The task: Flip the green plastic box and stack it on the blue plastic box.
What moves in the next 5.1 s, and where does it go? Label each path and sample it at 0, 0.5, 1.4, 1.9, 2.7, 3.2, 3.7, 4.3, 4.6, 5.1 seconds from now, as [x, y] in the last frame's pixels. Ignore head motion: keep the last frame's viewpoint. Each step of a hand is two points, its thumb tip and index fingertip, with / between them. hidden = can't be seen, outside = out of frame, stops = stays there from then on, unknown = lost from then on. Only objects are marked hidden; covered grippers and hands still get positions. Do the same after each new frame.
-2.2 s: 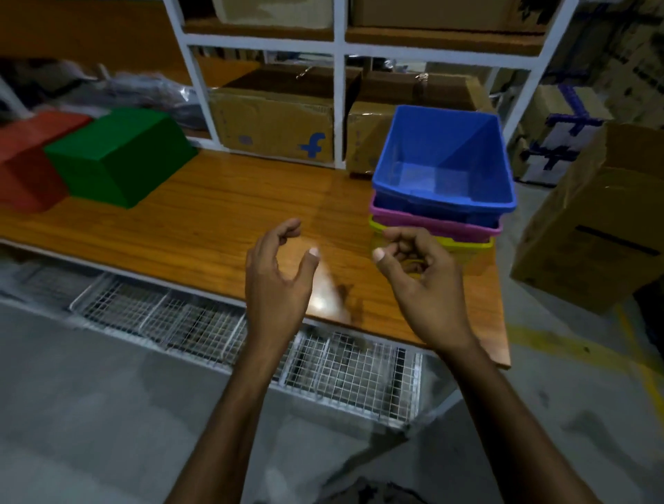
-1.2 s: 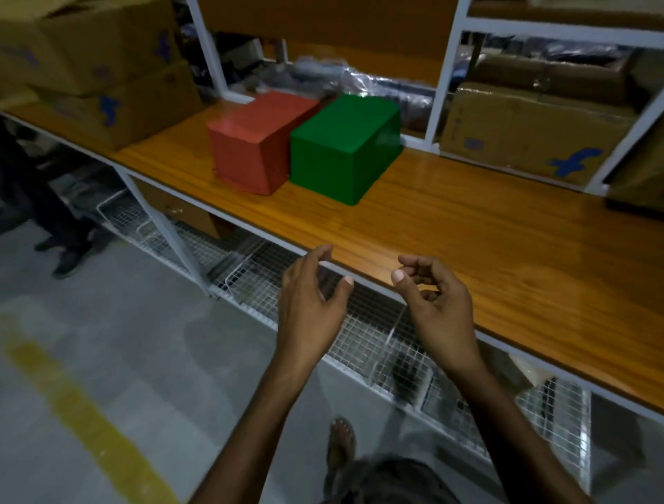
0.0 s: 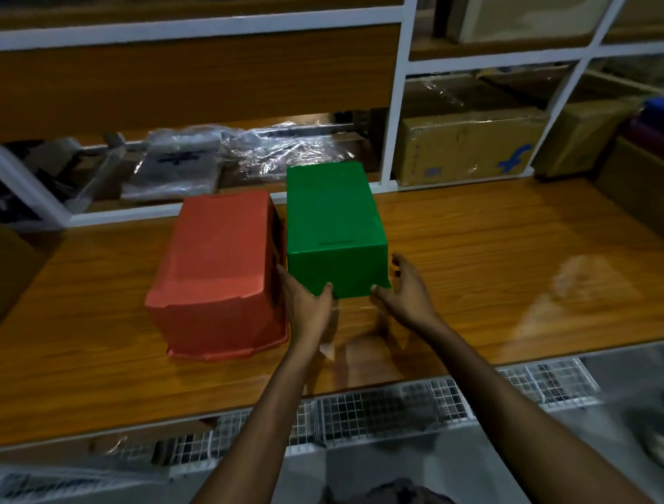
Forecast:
green plastic box: [334, 229] [356, 202] [349, 209] [373, 204] [380, 249] [382, 222] [421, 179] [589, 241] outside outside
left hand: [330, 283]/[279, 266] [312, 212]/[292, 188] [300, 216]/[283, 204] [311, 224]/[303, 194] [317, 211]/[315, 207] [316, 209]/[316, 191] [361, 225]/[353, 161] [572, 180]/[565, 166] outside outside
right hand: [372, 288]/[393, 254] [410, 238]/[419, 180] [419, 203]/[433, 139] [456, 181]/[457, 150] [458, 204]/[445, 195] [487, 203]/[466, 166] [535, 217]/[555, 162] outside outside outside

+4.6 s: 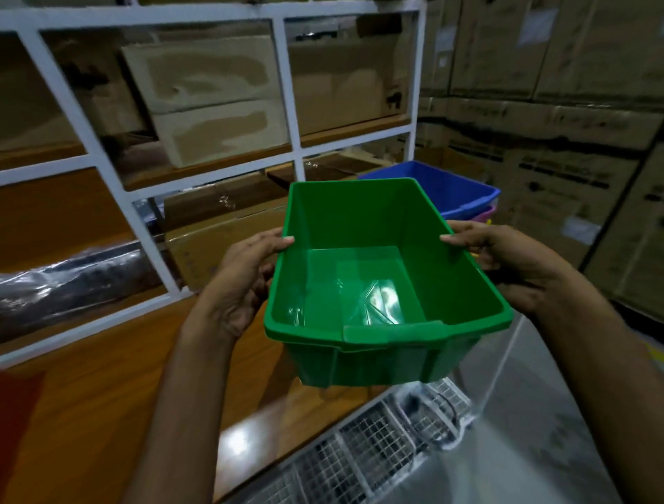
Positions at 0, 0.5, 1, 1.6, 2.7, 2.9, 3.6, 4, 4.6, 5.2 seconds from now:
green plastic box: [376, 281] [439, 197] [445, 129] [481, 94] [488, 62] [489, 57] [457, 119] [444, 163] [442, 172] [506, 152]
left hand: [289, 244]/[294, 233] [373, 153]/[370, 155] [390, 89]/[387, 98] [464, 92]/[431, 94] [449, 108]/[420, 93] [448, 103]/[425, 82] [417, 118]/[412, 113] [405, 157]/[406, 157] [412, 169]/[397, 169] [481, 205]/[458, 193]
right hand: [443, 244]/[425, 228] [501, 163]/[483, 154] [492, 107]/[478, 106] [497, 108]/[497, 105] [529, 56]/[532, 39] [523, 73]/[528, 50] [484, 100]/[471, 100] [459, 143]/[451, 147] [460, 156]/[454, 154] [518, 167]/[508, 160]

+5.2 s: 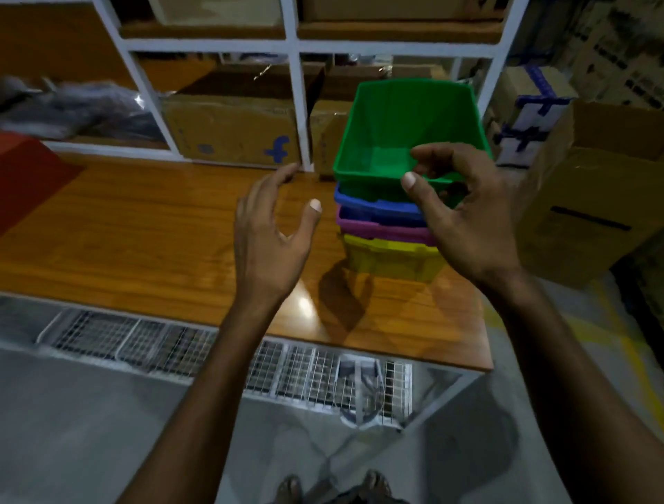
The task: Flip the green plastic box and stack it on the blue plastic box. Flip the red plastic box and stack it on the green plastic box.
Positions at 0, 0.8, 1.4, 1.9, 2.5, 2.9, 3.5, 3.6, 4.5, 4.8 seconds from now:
red plastic box: [26, 177] [26, 177] [26, 177] [26, 177] [83, 197] [65, 158] [71, 184] [70, 179] [80, 388] [106, 493]
left hand: [311, 202]/[295, 169] outside outside outside outside outside outside outside outside outside
right hand: [413, 172]/[419, 154] outside outside outside outside outside outside outside outside outside

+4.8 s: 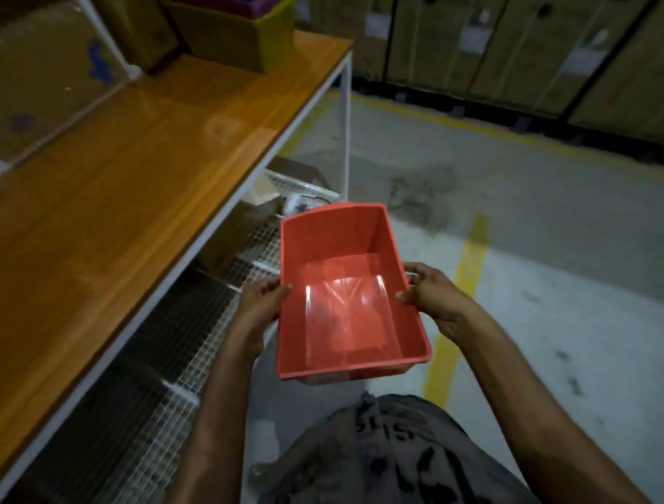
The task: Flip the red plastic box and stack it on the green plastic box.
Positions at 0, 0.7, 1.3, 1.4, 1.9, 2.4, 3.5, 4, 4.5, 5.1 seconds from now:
red plastic box: [348, 293] [421, 176] [431, 108] [433, 93] [407, 19] outside outside outside outside outside
left hand: [292, 290]/[296, 278] [383, 167]/[383, 145] [398, 72]/[397, 75] [401, 63]/[402, 63] outside outside outside outside outside outside
right hand: [405, 303]/[391, 274] [464, 188]/[474, 168] [476, 77]/[480, 72] [480, 68]/[482, 58] outside outside outside outside outside outside

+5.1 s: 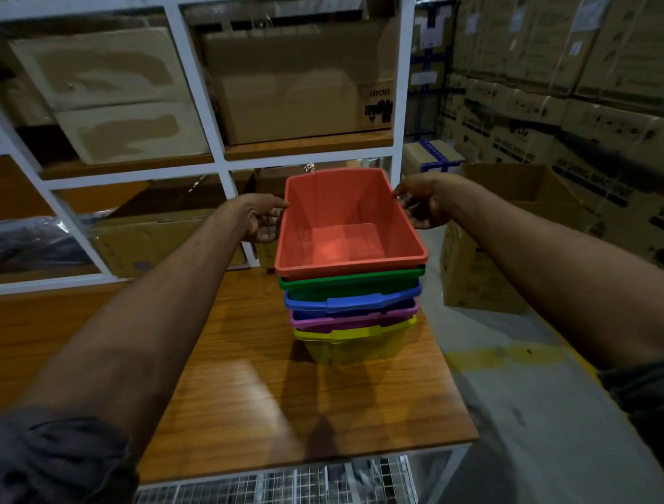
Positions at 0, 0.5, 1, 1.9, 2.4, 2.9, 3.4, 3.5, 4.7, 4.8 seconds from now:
red plastic box: [345, 223] [348, 224] [347, 229] [362, 127] [367, 102] [386, 97] [342, 20] [337, 52] [344, 208] [347, 212]
left hand: [287, 205]/[284, 211] [278, 207]/[286, 209] [289, 235]/[288, 224] [219, 92]/[242, 120] [297, 74]/[286, 84] [274, 51]/[263, 52] [265, 58]/[252, 54] [257, 58]/[247, 45] [284, 183]/[280, 184] [287, 190]/[283, 190]
right hand: [394, 196]/[396, 204] [400, 202]/[399, 205] [402, 225]/[402, 224] [424, 114]/[422, 110] [423, 111]/[467, 91] [410, 9]/outside [431, 13]/outside [418, 42]/[423, 20] [402, 182]/[401, 172] [402, 187]/[400, 178]

